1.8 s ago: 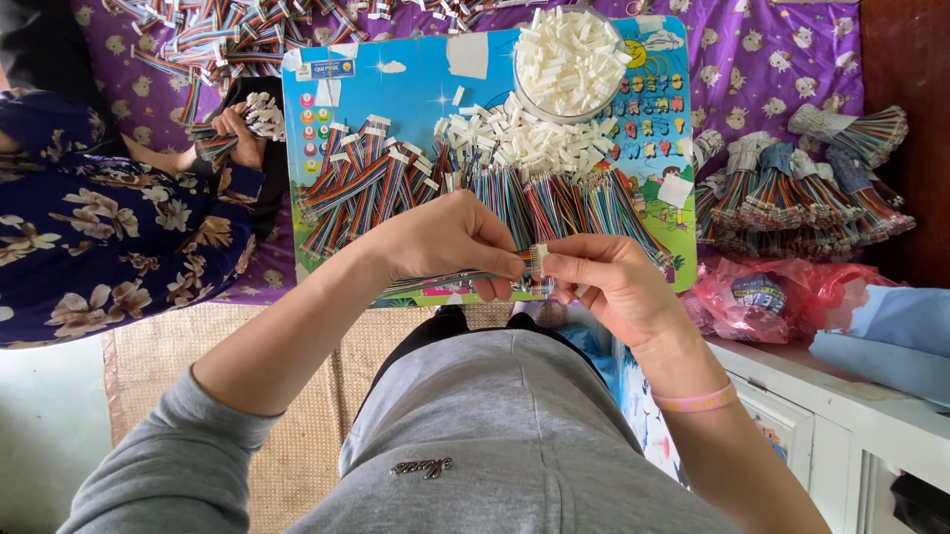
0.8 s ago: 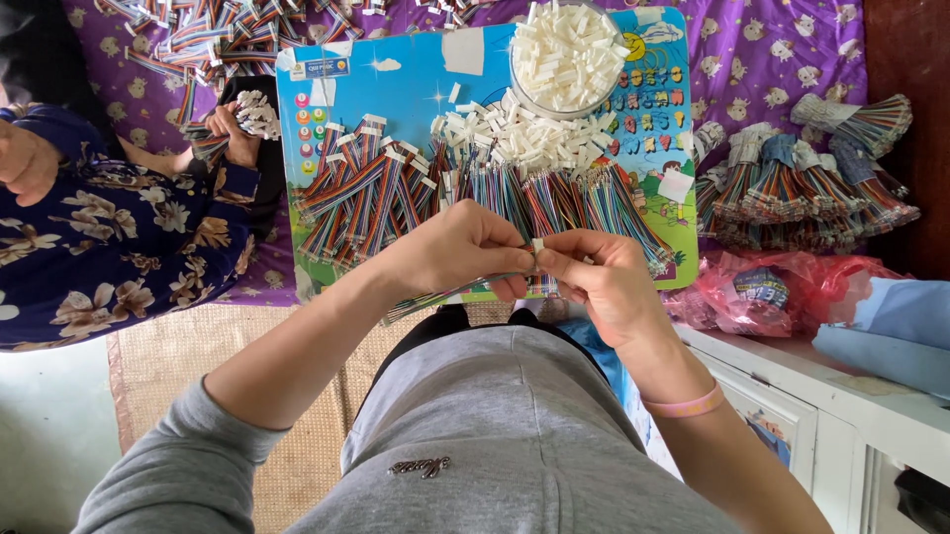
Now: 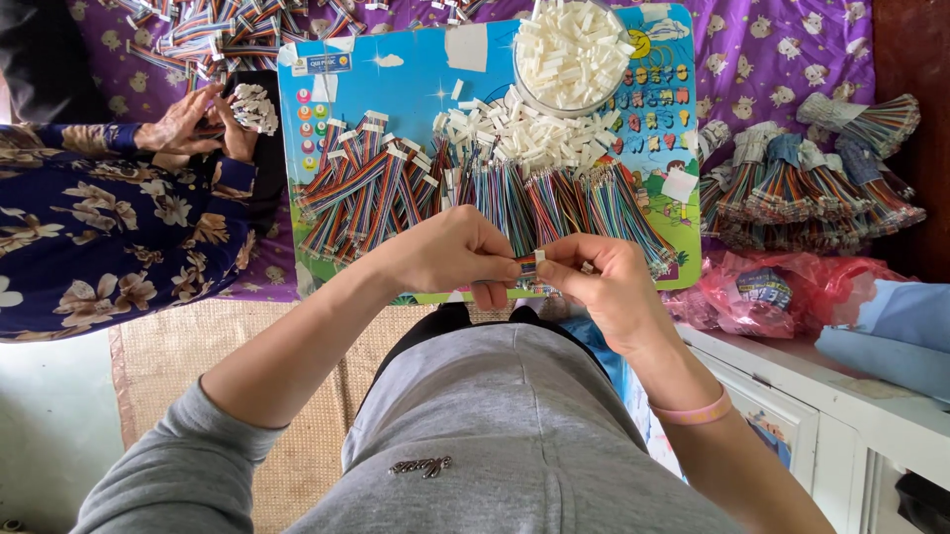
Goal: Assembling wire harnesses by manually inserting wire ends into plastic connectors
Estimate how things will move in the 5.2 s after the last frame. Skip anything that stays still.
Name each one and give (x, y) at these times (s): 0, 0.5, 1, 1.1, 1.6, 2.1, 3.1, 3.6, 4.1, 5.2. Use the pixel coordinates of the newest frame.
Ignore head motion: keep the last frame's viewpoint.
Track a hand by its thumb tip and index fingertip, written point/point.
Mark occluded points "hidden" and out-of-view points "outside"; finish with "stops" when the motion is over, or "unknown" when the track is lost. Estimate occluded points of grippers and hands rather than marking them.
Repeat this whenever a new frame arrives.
multicolored ribbon cable: (469, 282) (471, 268) (384, 234) (385, 208) hidden hidden hidden hidden hidden hidden
multicolored ribbon cable: hidden hidden hidden hidden (615, 253) (589, 195) (529, 229) (524, 276) (514, 267) (481, 285)
left hand: (513, 273)/(517, 291) (517, 264)/(517, 286) (412, 193)/(428, 199) (404, 180)/(390, 152) (508, 228)/(522, 208) (610, 257)/(605, 284) (536, 157)/(553, 168) (569, 246)/(557, 268) (567, 243)/(566, 253) (533, 275)/(542, 271)
right hand: (536, 266)/(537, 256) (541, 260)/(536, 253) (634, 253)/(636, 261) (624, 283)/(639, 295) (632, 286)/(634, 290) (594, 274)/(587, 276) (546, 313)/(542, 321) (574, 213)/(556, 207) (575, 203)/(562, 203) (556, 237)/(537, 208)

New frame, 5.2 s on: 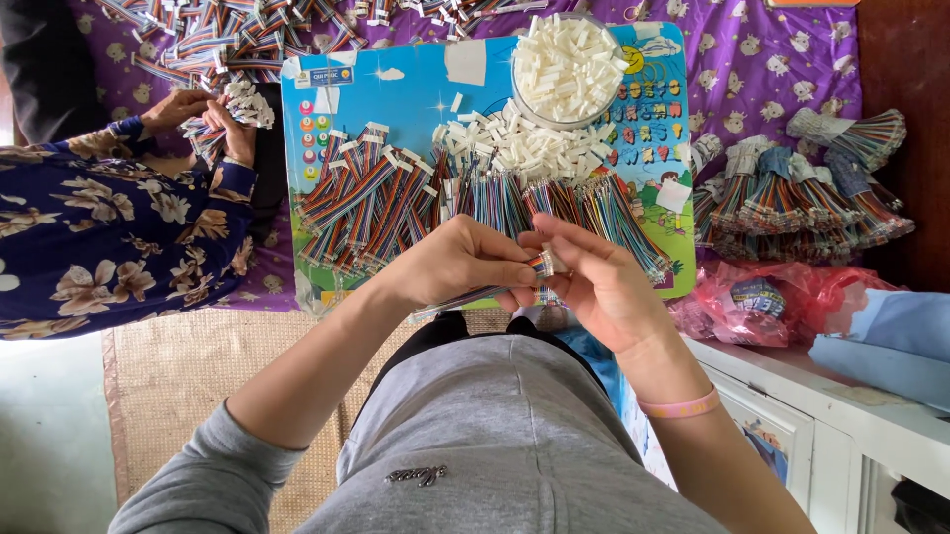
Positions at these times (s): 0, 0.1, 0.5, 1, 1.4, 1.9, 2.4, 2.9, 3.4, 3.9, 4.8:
multicolored ribbon cable: (481, 291) (477, 290) (476, 299) (475, 299) (470, 297) (465, 295) (466, 294) (463, 291) (461, 288) (466, 281) (470, 263)
white plastic connector: (549, 264) (549, 259) (544, 268) (544, 276) (548, 277) (542, 280) (538, 281) (538, 277) (531, 277) (535, 264) (536, 253)
left hand: (532, 280)/(541, 277) (527, 277)/(535, 273) (526, 290)/(534, 289) (529, 294)/(535, 292) (529, 298)/(530, 295) (523, 300)/(524, 296) (520, 297)/(524, 296) (525, 297)/(528, 296) (518, 292)/(520, 298) (511, 273)/(516, 289) (526, 260)/(509, 280)
right hand: (554, 245)/(536, 216) (554, 254)/(535, 222) (546, 272)/(536, 248) (549, 276)/(538, 263) (560, 278)/(545, 263) (554, 282)/(542, 270) (543, 286)/(538, 276) (547, 279)/(540, 272) (537, 281)/(534, 276) (533, 267)/(532, 263) (540, 256)/(535, 252)

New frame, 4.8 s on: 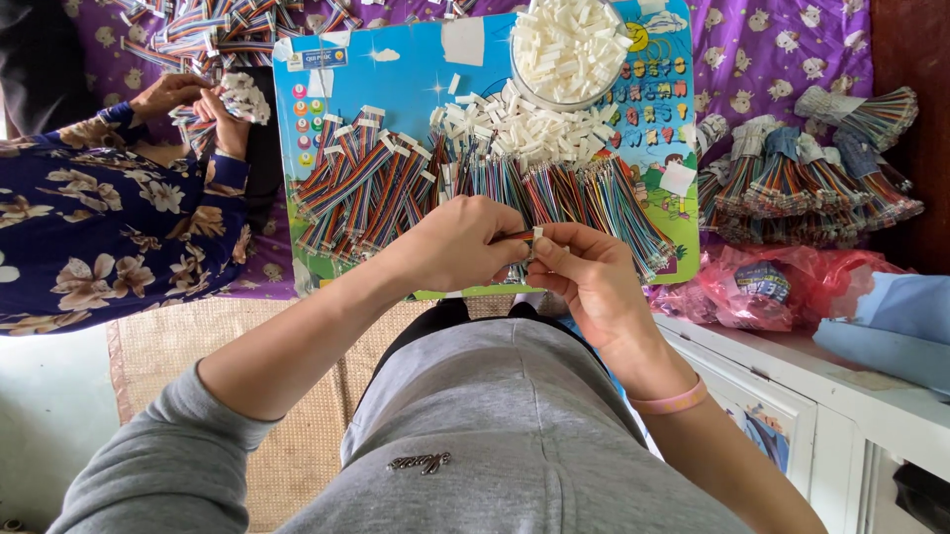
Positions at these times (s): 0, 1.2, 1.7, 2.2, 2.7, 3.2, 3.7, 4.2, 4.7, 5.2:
multicolored ribbon cable: (469, 251) (475, 230) (476, 234) (469, 239) (467, 234) (469, 238) (364, 205) hidden hidden hidden
white plastic connector: (537, 239) (559, 230) (560, 232) (554, 236) (551, 239) (540, 239) hidden hidden hidden hidden
multicolored ribbon cable: hidden hidden hidden hidden hidden hidden hidden (606, 226) (566, 168) (535, 182)
left hand: (527, 247)/(510, 267) (528, 253)/(522, 259) (522, 257)/(513, 264) (523, 259)/(516, 265) (516, 253)/(509, 262) (483, 253)/(482, 256) (397, 210)/(388, 173) (540, 255)/(548, 260) (593, 243)/(598, 276) (562, 221)/(572, 233)
right hand: (541, 243)/(536, 238) (567, 229)/(559, 224) (566, 232)/(557, 227) (562, 237)/(553, 232) (559, 241)/(550, 236) (551, 238)/(544, 236) (616, 294)/(639, 307) (646, 251)/(642, 284) (572, 255)/(567, 280) (558, 263)/(573, 292)

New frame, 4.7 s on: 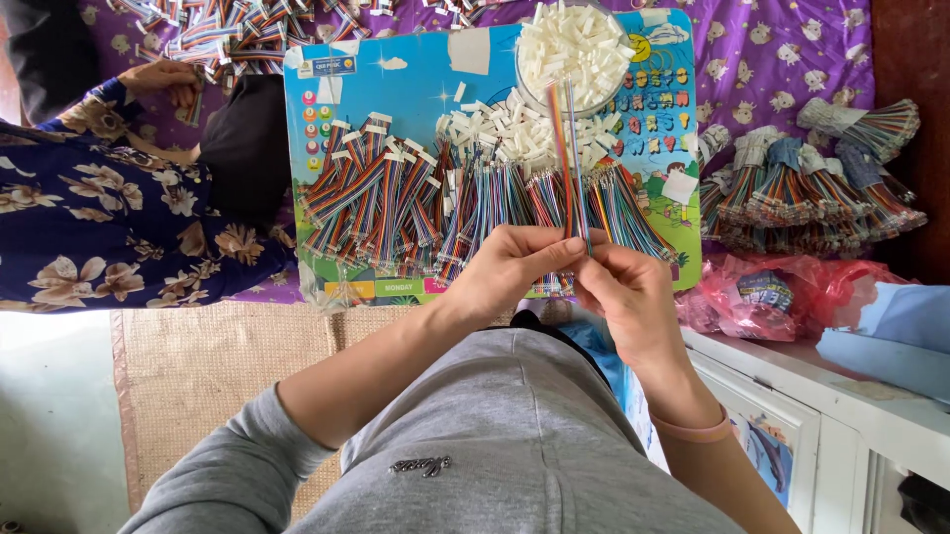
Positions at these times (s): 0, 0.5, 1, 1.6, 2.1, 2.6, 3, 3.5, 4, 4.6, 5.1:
multicolored ribbon cable: (568, 171) (538, 185) (527, 205) (519, 276) (518, 273) (514, 274) (508, 283) (506, 277) (501, 288) (493, 254) (489, 268)
left hand: (595, 244)/(599, 276) (564, 223)/(574, 235) (521, 154)/(542, 164) (556, 239)/(552, 253) (557, 242)/(549, 261) (547, 245)/(545, 252) (541, 245)/(526, 262) (553, 236)/(541, 260) (555, 248)/(551, 262) (533, 228)/(539, 227) (533, 247)/(539, 246)
right hand: (574, 257)/(569, 282) (560, 265)/(574, 293) (555, 280)/(568, 303) (565, 203)/(556, 211) (571, 201)/(563, 227) (570, 203)/(562, 238) (553, 205)/(545, 226) (556, 206)/(547, 216) (537, 208)/(529, 214) (573, 240)/(558, 181) (560, 240)/(549, 206)

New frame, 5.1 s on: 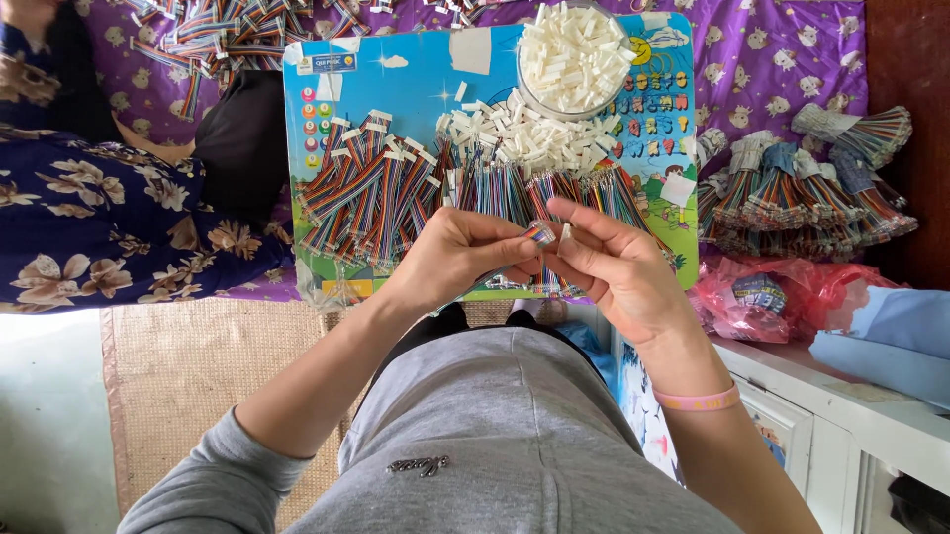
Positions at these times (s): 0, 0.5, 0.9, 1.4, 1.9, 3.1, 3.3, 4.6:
multicolored ribbon cable: (493, 268) (484, 287) (480, 283) (476, 282) (476, 277) (475, 280) (478, 281) (486, 277)
white plastic connector: (566, 236) (561, 260) (559, 266) (558, 269) (556, 263) (551, 268) (553, 262) (559, 257)
left hand: (537, 249)/(543, 247) (537, 285)/(543, 283) (538, 286)/(544, 283) (538, 290)/(541, 286) (534, 278)/(537, 278) (531, 281)/(536, 285) (534, 274)/(536, 281) (528, 245)/(535, 267)
right hand: (563, 242)/(552, 208) (572, 261)/(560, 240) (574, 270)/(560, 246) (572, 271)/(558, 247) (571, 267)/(555, 244) (549, 275)/(550, 270) (551, 266)/(553, 262) (563, 260)/(558, 258)

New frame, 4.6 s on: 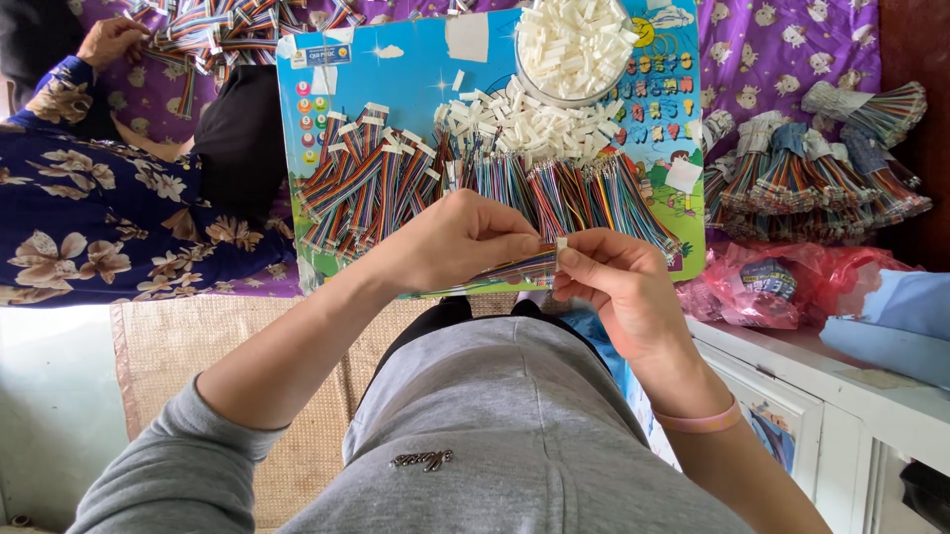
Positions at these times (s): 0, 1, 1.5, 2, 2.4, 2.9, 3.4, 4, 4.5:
multicolored ribbon cable: (487, 273) (466, 247) (477, 258) (480, 263) (478, 259) (466, 240) (464, 241) (464, 246) (463, 254)
white plastic connector: (561, 251) (554, 245) (553, 246) (557, 246) (552, 244) (553, 244) (549, 248) stops
left hand: (528, 241)/(536, 262) (534, 238)/(526, 241) (534, 218)/(537, 227) (530, 230)/(527, 241) (530, 233)/(534, 244) (529, 235)/(519, 247) (525, 249)/(515, 259) (524, 253)/(512, 265) (520, 257)/(516, 259)

